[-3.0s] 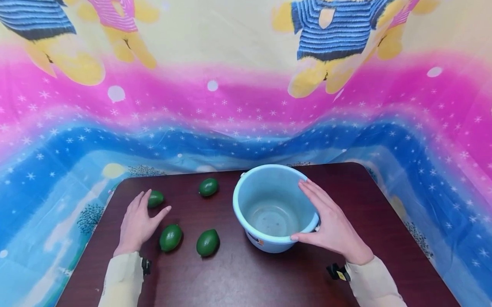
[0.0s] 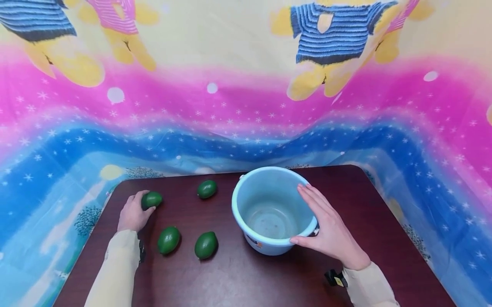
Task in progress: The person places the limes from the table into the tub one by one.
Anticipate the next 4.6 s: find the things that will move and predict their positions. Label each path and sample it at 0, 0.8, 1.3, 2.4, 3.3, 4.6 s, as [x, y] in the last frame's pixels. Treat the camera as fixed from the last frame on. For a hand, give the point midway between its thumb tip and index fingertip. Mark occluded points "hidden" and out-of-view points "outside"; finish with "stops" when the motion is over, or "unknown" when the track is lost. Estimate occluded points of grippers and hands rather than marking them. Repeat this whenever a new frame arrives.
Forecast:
green lime: [152, 200] [153, 199] [151, 200] [156, 179] [172, 166] [183, 165]
left hand: [152, 200] [151, 199] [151, 201] [157, 178] [173, 166] [186, 166]

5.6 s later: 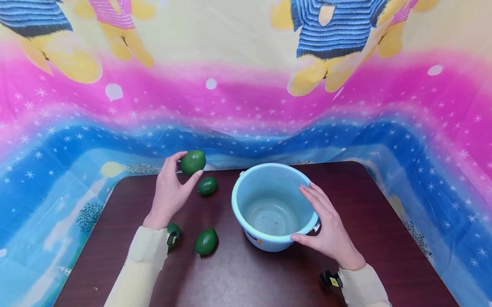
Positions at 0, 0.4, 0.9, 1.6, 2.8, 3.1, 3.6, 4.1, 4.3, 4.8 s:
green lime: [193, 162] [198, 163] [201, 163] [207, 164] [219, 165] [225, 166] [233, 170] [239, 175] [241, 177] [248, 182]
left hand: [196, 162] [201, 163] [204, 164] [210, 165] [223, 166] [228, 167] [236, 173] [243, 177] [245, 180] [252, 184]

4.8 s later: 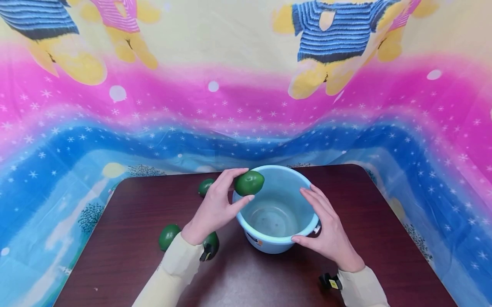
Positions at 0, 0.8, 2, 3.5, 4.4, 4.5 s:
green lime: [249, 183] [260, 195] [269, 208] [276, 220] [263, 222] [263, 222]
left hand: [253, 185] [264, 196] [276, 209] [282, 220] [282, 213] [283, 212]

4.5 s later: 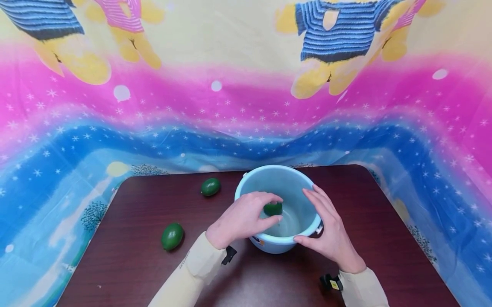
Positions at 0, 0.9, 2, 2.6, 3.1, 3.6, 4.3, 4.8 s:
left hand: [285, 213] [281, 205] [255, 186] [236, 183] [223, 183] [214, 185] [199, 188] [194, 196]

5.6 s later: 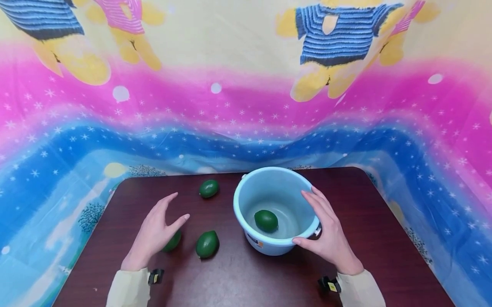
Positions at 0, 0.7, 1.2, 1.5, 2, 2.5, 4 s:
left hand: [184, 205] [177, 213] [176, 218] [177, 221] [179, 225] [180, 232] [182, 230]

